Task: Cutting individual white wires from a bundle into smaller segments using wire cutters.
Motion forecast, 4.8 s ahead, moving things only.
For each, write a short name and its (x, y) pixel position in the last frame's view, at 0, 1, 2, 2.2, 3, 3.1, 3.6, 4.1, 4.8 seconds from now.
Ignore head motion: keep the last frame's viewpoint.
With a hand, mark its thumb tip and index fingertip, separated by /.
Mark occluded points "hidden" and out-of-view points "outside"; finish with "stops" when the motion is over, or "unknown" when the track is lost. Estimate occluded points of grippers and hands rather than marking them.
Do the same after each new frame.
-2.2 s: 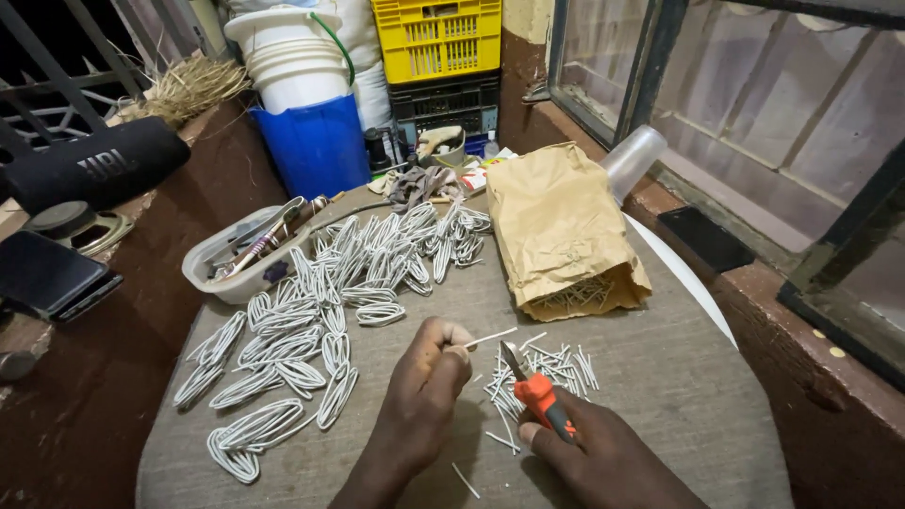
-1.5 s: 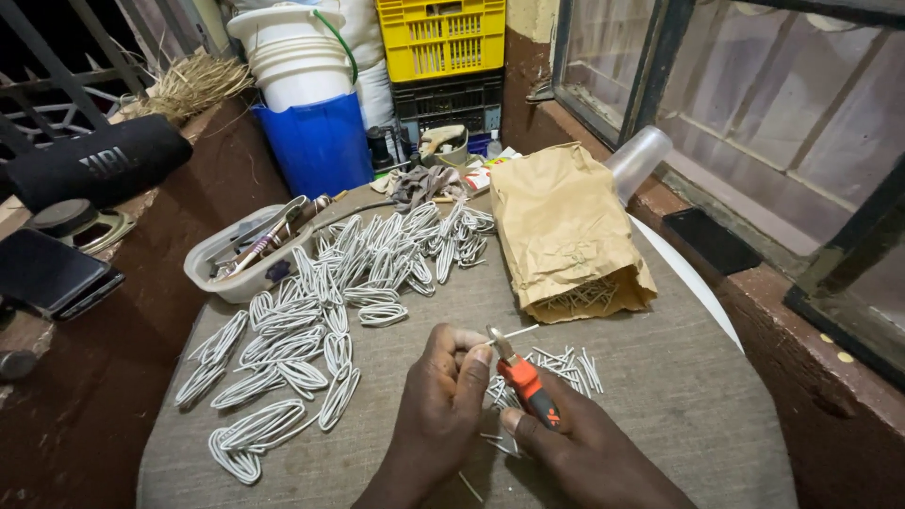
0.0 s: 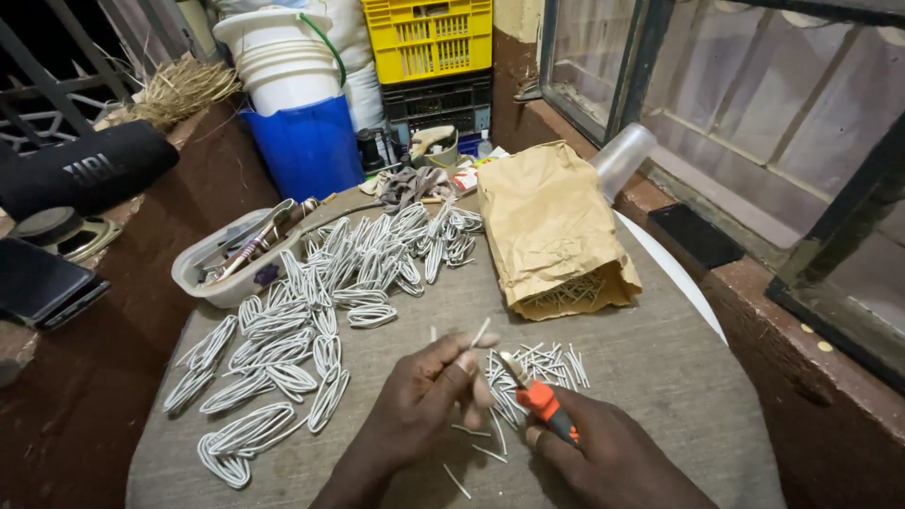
orange and black wire cutters: (539, 400) (550, 361) (563, 345) (564, 347) (544, 387) (534, 399) (515, 381) (516, 384) (530, 379)
single white wire strand: (477, 339) (510, 391) hidden hidden (489, 342) (490, 338) (482, 347) (482, 348) (462, 372)
pile of short white wire segments: (537, 372) (537, 372) (508, 385) (512, 373) (532, 364) stops
left hand: (474, 362)/(500, 335) (511, 402)/(500, 412) (499, 391)/(508, 356) (491, 396)/(492, 376) (463, 356)/(478, 368) (461, 352)/(477, 368) (467, 357)/(480, 370) (468, 359)/(489, 376) (432, 340)/(439, 376)
right hand: (530, 435)/(526, 413) (518, 388)/(519, 396) (526, 367)/(533, 384) (536, 368)/(538, 382) (525, 422)/(532, 427) (532, 443)/(510, 428) (504, 411)/(487, 407) (490, 411)/(466, 388) (506, 393)/(509, 404)

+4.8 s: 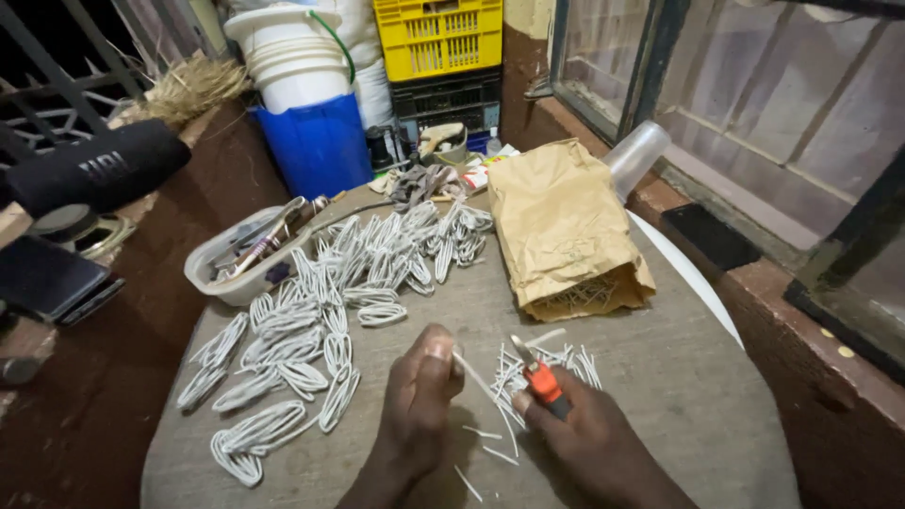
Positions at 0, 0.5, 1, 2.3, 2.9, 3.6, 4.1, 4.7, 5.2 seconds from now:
orange and black wire cutters: (542, 382) (530, 401) (520, 389) (530, 385) (548, 417) (525, 417) (530, 418) (524, 408) (541, 387)
single white wire strand: (474, 375) (497, 338) (502, 345) (503, 371) (493, 350) (495, 356) (503, 372) (496, 364) (498, 364)
left hand: (443, 343)/(450, 378) (477, 351)/(493, 359) (481, 357)/(489, 368) (495, 371)/(491, 390) (481, 358)/(494, 360) (489, 371)/(494, 367) (496, 386)/(491, 390) (491, 370)/(477, 380) (492, 367)/(474, 385)
right hand: (518, 396)/(520, 407) (512, 439)/(503, 440) (506, 428)/(493, 415) (503, 389)/(523, 405) (542, 466)/(501, 439) (508, 453)/(492, 475) (517, 457)/(493, 475) (499, 427)/(502, 438) (540, 409)/(546, 397)

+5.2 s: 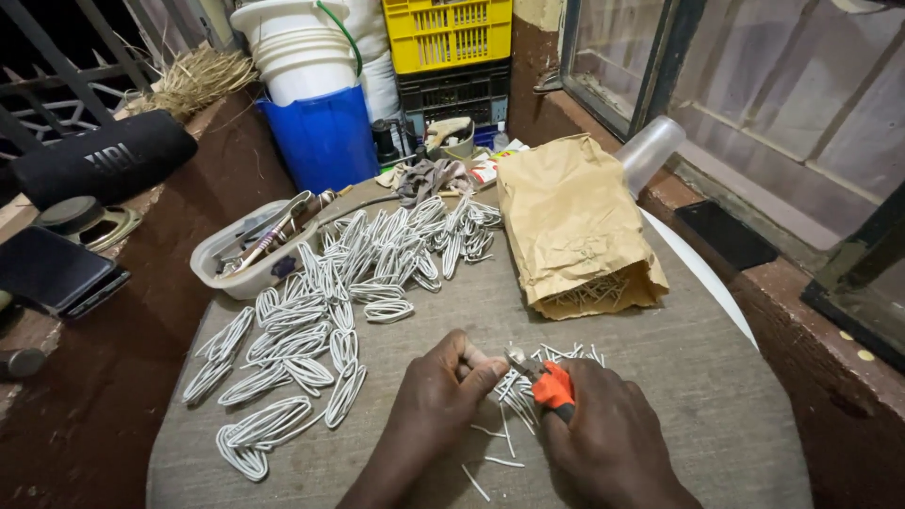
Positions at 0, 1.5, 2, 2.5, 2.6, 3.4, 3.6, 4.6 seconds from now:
left hand: (502, 364)/(483, 382) (524, 377)/(521, 380) (530, 384)/(519, 356) (518, 373)/(514, 372) (518, 375)/(520, 363) (519, 372)/(520, 366) (517, 370)/(516, 364) (522, 387)/(513, 367)
right hand: (550, 409)/(556, 396) (531, 411)/(532, 407) (534, 410)/(521, 400) (536, 406)/(523, 393) (534, 408)/(522, 390) (547, 423)/(526, 398) (542, 421)/(522, 387) (535, 411)/(521, 377)

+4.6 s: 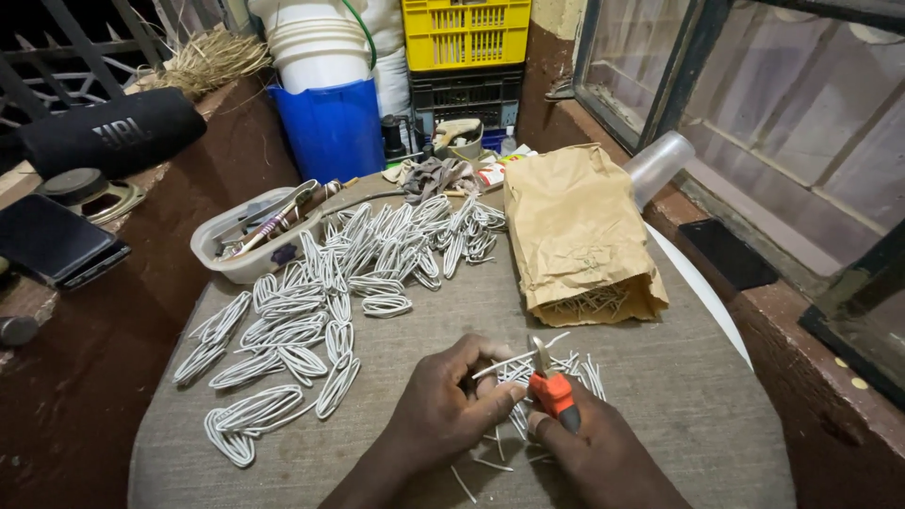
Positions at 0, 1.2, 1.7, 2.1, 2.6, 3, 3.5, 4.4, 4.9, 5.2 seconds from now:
orange and black wire cutters: (552, 392) (550, 401) (559, 402) (548, 404) (535, 395) (543, 409) (545, 402) (577, 417) (586, 427) (665, 409)
left hand: (520, 392)/(512, 371) (496, 359)/(525, 359) (498, 365)/(502, 373) (504, 369)/(497, 376) (507, 374)/(492, 385) (516, 379)/(501, 386) (516, 376)/(503, 394) (500, 395)/(527, 342) (516, 412)/(537, 400) (502, 493)/(464, 368)
right hand: (531, 417)/(519, 382) (518, 415)/(517, 431) (544, 426)/(541, 391) (548, 431)/(536, 379) (542, 428)/(542, 368) (529, 442)/(518, 389) (523, 413)/(534, 417) (587, 450)/(578, 441) (566, 452)/(599, 457) (648, 417)/(658, 451)

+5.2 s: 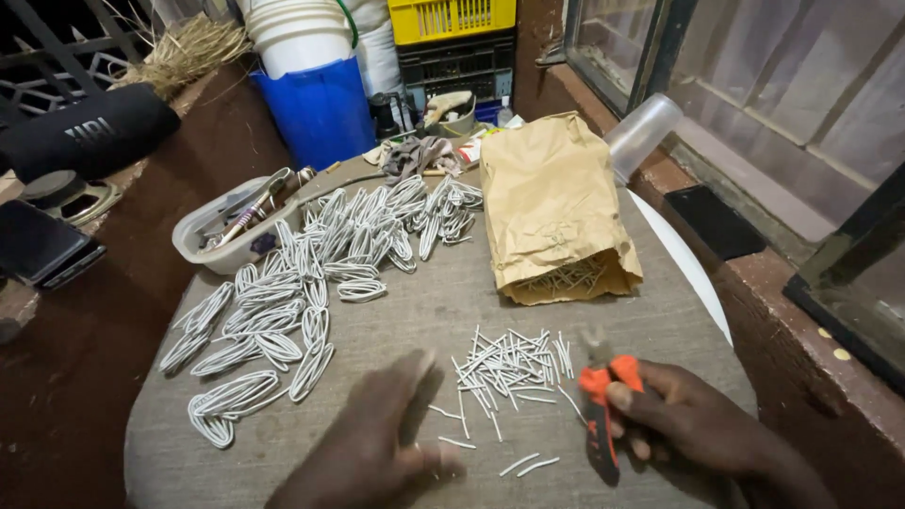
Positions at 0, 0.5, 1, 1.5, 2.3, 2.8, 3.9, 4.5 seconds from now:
orange and black wire cutters: (608, 385) (566, 349) (611, 347) (597, 344) (605, 339) (592, 338) (584, 350) (584, 350)
coiled white wire bundle: (311, 372) (311, 372) (311, 372) (311, 372) (325, 348) (383, 369) (476, 454) (485, 488)
left hand: (460, 467)/(428, 348) (538, 424)/(505, 338) (538, 454)/(521, 337) (525, 421)/(521, 376) (329, 361)/(315, 354) (380, 373)/(371, 340) (458, 477)/(461, 411) (479, 488)/(472, 462)
right hand: (606, 391)/(617, 424) (560, 352)/(536, 364) (610, 346)/(588, 352) (597, 342)/(566, 367) (595, 332)/(581, 378) (580, 337)/(602, 336) (471, 440)/(464, 434) (456, 443)/(448, 453)

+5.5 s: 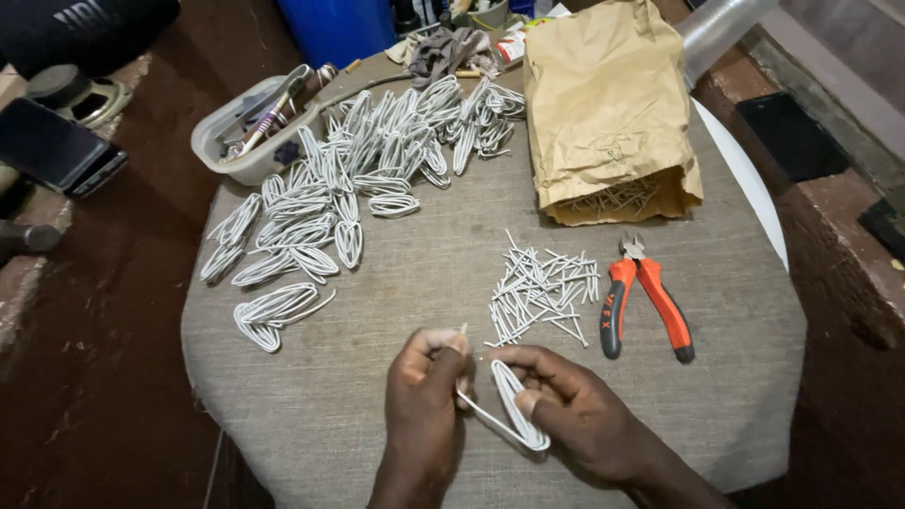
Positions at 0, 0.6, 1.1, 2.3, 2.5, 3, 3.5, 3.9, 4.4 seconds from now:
coiled white wire bundle: (518, 406) (528, 418) (549, 403) (551, 382) (558, 382) (509, 437) (511, 402) (490, 431) (542, 412)
left hand: (465, 347)/(470, 356) (511, 435)/(509, 389) (516, 417)/(470, 414) (499, 386)/(470, 378) (479, 346)/(436, 295) (497, 341)/(496, 395) (424, 337)/(430, 375) (463, 325)/(470, 370) (389, 315)/(426, 347)
right hand: (518, 401)/(491, 363) (517, 387)/(507, 387) (529, 371)/(522, 390) (537, 350)/(520, 372) (542, 341)/(522, 352) (505, 420)/(510, 416) (530, 381)/(541, 398) (472, 439)/(486, 457) (525, 346)/(520, 377)

